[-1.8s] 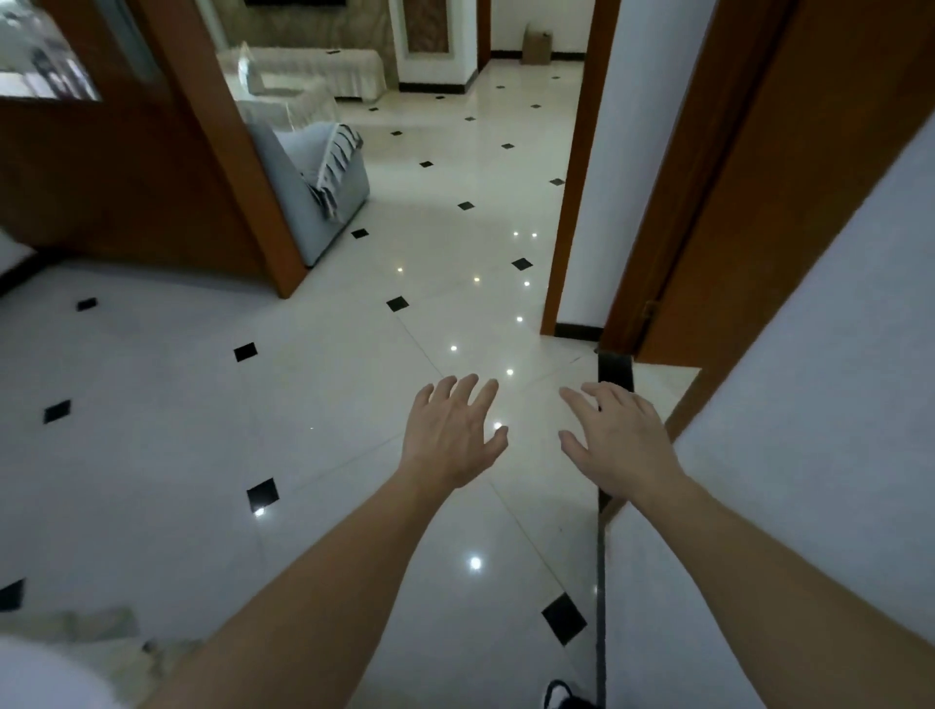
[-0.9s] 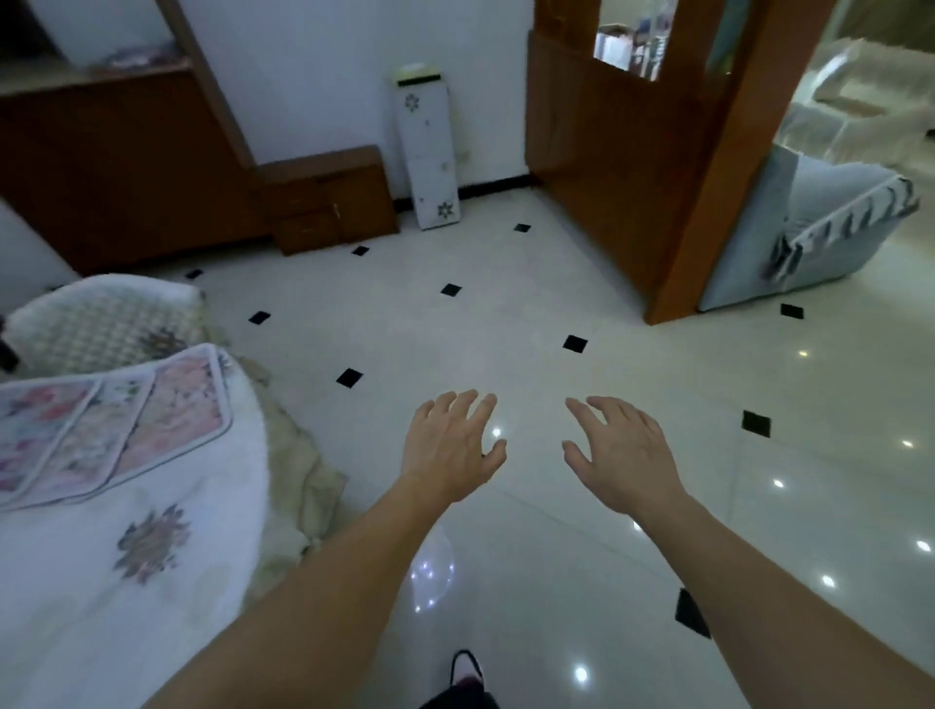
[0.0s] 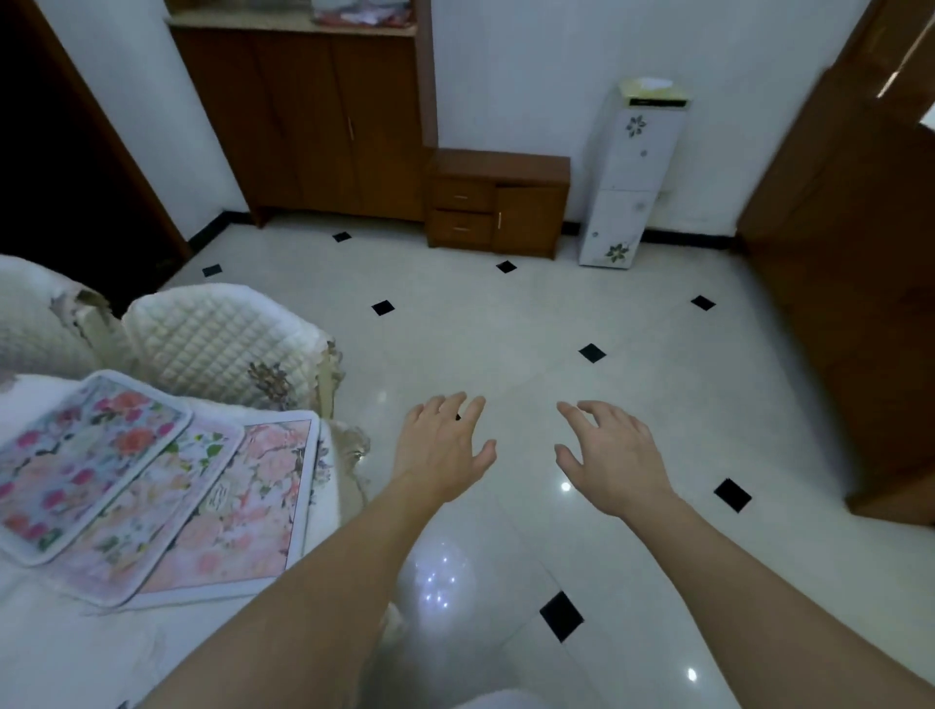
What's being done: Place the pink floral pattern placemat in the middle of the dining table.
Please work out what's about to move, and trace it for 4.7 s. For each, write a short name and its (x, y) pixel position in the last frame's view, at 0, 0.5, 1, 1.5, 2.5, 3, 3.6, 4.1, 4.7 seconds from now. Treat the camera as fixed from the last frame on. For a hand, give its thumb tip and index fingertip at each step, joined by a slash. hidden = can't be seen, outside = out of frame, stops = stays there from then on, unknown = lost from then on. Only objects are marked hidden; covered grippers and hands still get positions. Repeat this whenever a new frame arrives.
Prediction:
blue placemat with pink roses: (80, 462) (80, 462) (80, 462) (80, 462) (80, 462) (80, 462) (80, 462) (83, 458) (45, 439)
left hand: (490, 439)/(474, 400) (458, 306)/(443, 285) (410, 236)/(388, 225) (325, 202)/(305, 194) (64, 241)/(32, 256) (68, 315)/(44, 346) (106, 428)/(110, 464) (101, 462)/(99, 492) (42, 448)/(51, 464)
right hand: (562, 446)/(565, 404) (507, 308)/(505, 285) (448, 228)/(440, 212) (352, 189)/(343, 178) (72, 222)/(45, 224) (35, 299)/outside (8, 382)/outside (11, 422)/outside outside

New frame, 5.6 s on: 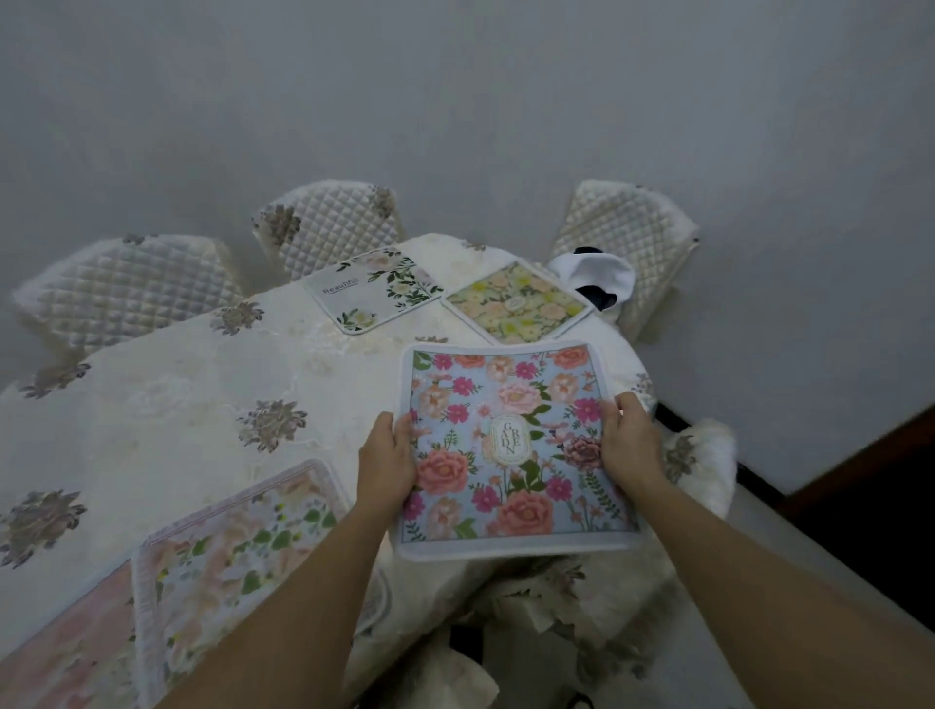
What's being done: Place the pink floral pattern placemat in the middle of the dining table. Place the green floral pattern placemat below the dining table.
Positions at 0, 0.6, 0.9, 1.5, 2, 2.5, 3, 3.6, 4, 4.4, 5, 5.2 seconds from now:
blue placemat with pink roses: (508, 439) (758, 421) (744, 408) (586, 383) (508, 393) (499, 428) stops
left hand: (405, 415)/(407, 441) (664, 377)/(660, 401) (658, 379)/(654, 401) (503, 395)/(509, 412) (434, 419)/(445, 435) (431, 451)/(440, 460) (431, 453)/(439, 459) (472, 438)/(449, 426) (485, 441)/(451, 426) (488, 416)/(456, 400) (498, 351)/(462, 331) (493, 360)/(455, 338)
right hand: (607, 401)/(610, 423) (866, 406)/(854, 423) (828, 381)/(818, 395) (634, 328)/(632, 342) (548, 339)/(550, 350) (535, 382)/(540, 392) (535, 383)/(542, 393) (510, 410)/(502, 395) (512, 416)/(507, 382) (511, 392)/(499, 367) (511, 339)/(498, 308) (513, 347)/(499, 318)

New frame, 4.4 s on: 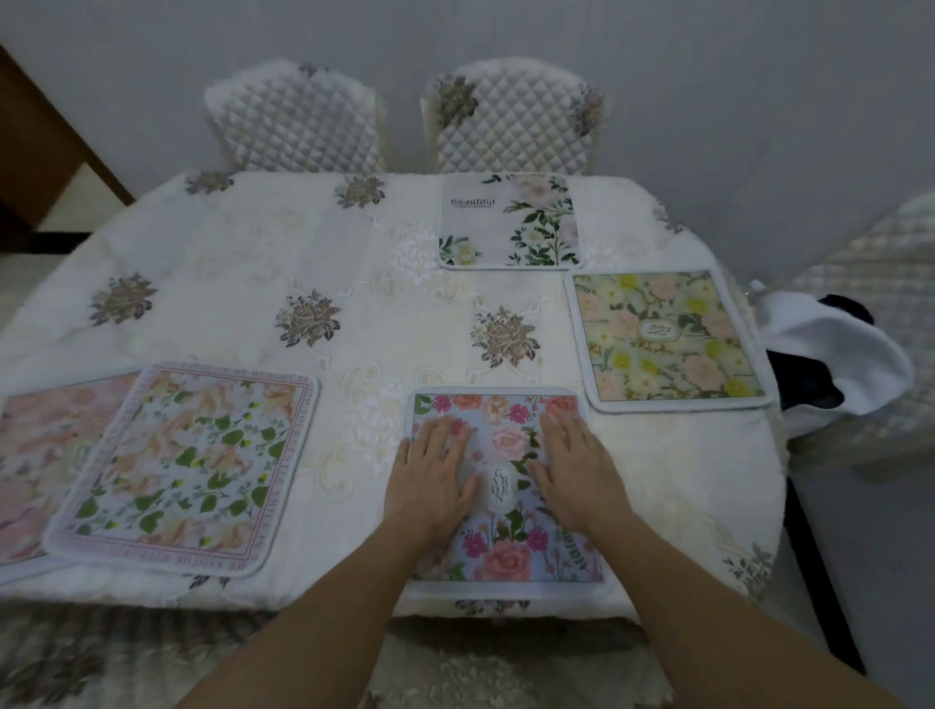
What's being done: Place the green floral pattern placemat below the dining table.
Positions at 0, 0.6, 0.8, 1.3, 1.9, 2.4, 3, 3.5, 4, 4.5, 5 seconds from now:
green-leaf floral placemat with lettered border: (190, 462) (190, 462) (190, 462) (190, 462) (190, 462) (190, 462) (190, 462) (190, 462) (189, 464) (156, 449) (9, 437)
left hand: (479, 467)/(462, 420) (491, 419)/(473, 356) (470, 429)/(449, 363) (299, 551)/(258, 491) outside outside outside (94, 455)/(90, 442) (108, 448)/(100, 427) (60, 427)/(66, 430) outside
right hand: (532, 456)/(547, 412) (535, 409)/(550, 353) (525, 424)/(537, 369) (351, 513)/(345, 447) outside outside (67, 471)/(96, 424) (256, 478)/(291, 459) (268, 463)/(295, 463) (239, 429)/(241, 440) (118, 377)/(161, 389)

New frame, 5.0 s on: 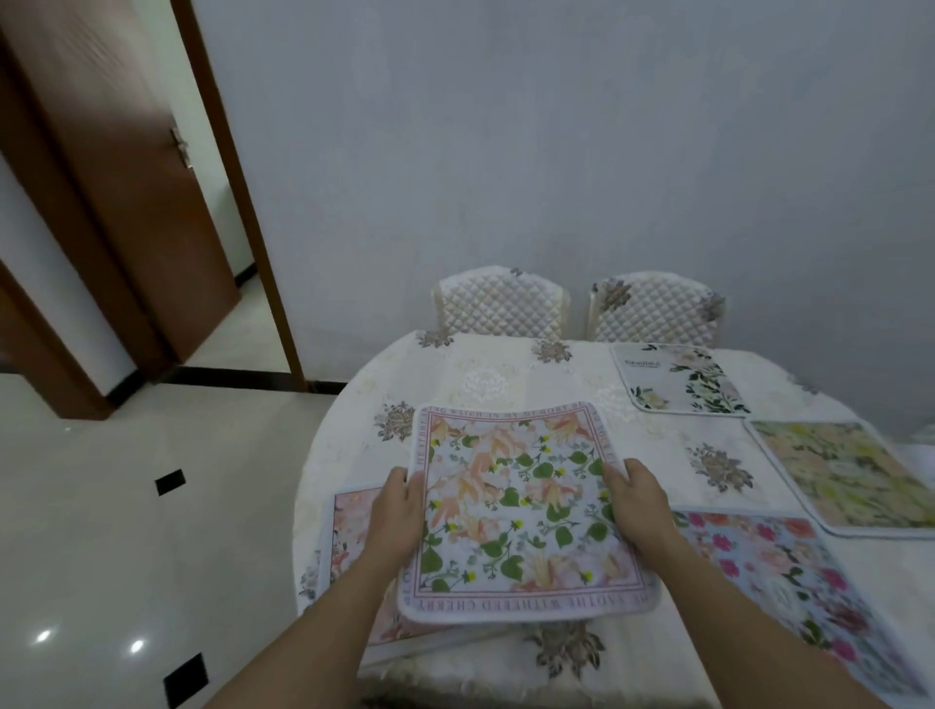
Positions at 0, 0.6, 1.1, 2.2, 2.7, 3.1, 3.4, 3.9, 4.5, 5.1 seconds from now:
green-leaf floral placemat with lettered border: (517, 504) (378, 572) outside outside (59, 378) (153, 318) (206, 292) (263, 247) (362, 233) (449, 235)
left hand: (419, 473)/(420, 498) (230, 576)/(248, 598) outside outside outside (78, 297)/(84, 313) (153, 271)/(156, 285) (232, 225)/(233, 236) (345, 213)/(345, 221) (441, 209)/(440, 218)
right hand: (607, 463)/(607, 477) (471, 493)/(470, 509) (252, 573)/(263, 585) (18, 447)/(36, 463) (136, 338)/(140, 350) (210, 293)/(215, 304) (254, 274)/(257, 286) (301, 239)/(304, 249) (394, 228)/(394, 237) (476, 237)/(475, 247)

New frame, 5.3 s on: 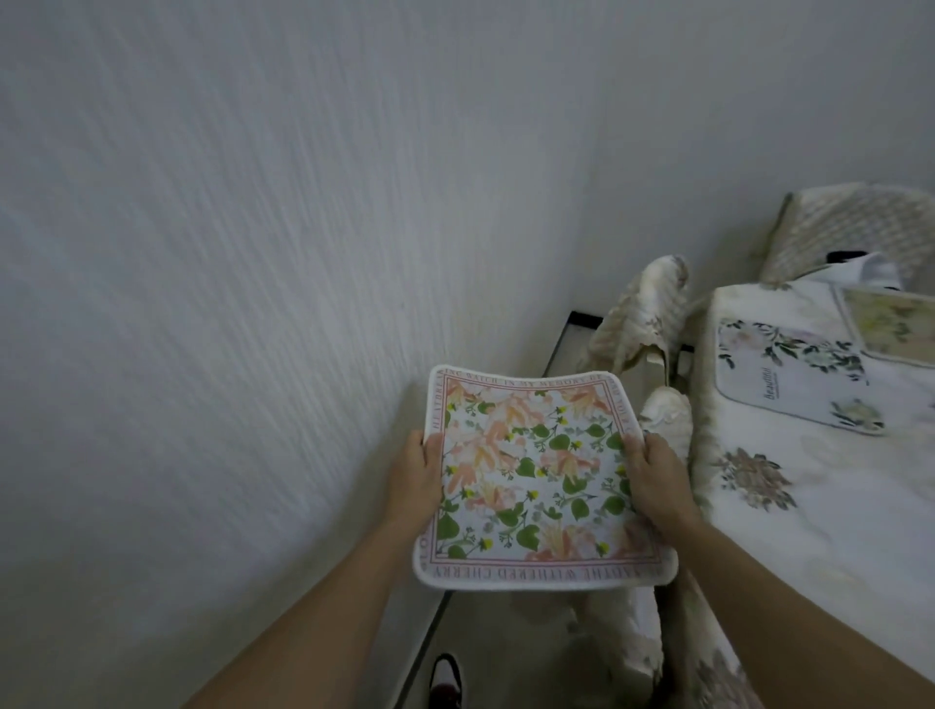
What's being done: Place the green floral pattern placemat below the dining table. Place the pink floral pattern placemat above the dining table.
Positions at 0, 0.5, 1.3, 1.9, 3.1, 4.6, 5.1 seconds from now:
green-leaf floral placemat with lettered border: (533, 477) (579, 409) (763, 430) (885, 582) (820, 625) (863, 644) (863, 644)
left hand: (437, 434)/(445, 454) (520, 344)/(518, 364) (748, 331)/(732, 346) (885, 454)/(854, 454) (844, 510)/(831, 504) (870, 567)/outside (879, 682)/outside
right hand: (628, 432)/(625, 453) (662, 375)/(656, 386) (875, 475)/(843, 489) outside outside (882, 607)/outside outside

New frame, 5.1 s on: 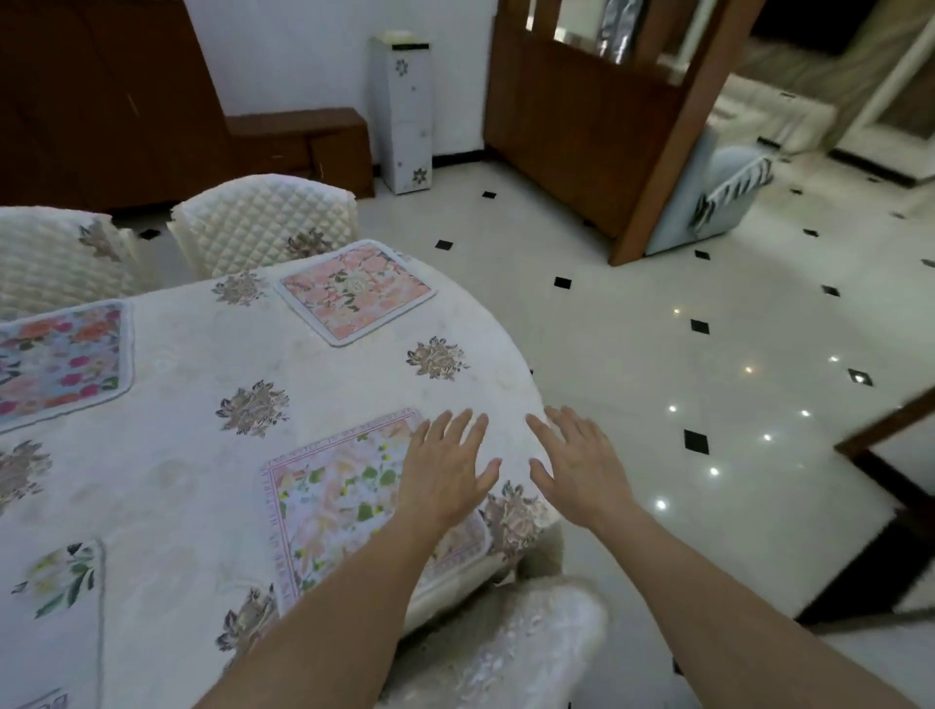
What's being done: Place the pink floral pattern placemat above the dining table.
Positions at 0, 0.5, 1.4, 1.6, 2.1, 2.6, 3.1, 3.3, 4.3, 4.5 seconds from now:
left hand: (497, 460)/(480, 419) (667, 439)/(650, 401) (717, 317)/(696, 294) (691, 290)/(672, 269) (609, 214)/(593, 200) (543, 175)/(527, 167) (482, 143)/(464, 139) (457, 143)/(438, 142) (254, 137)/(231, 141) (223, 162)/(200, 169)
right hand: (536, 468)/(538, 425) (700, 451)/(707, 414) (740, 330)/(737, 306) (712, 300)/(709, 278) (622, 227)/(620, 212) (555, 182)/(549, 170) (490, 149)/(482, 138) (465, 149)/(456, 140) (258, 141)/(241, 134) (223, 161)/(202, 158)

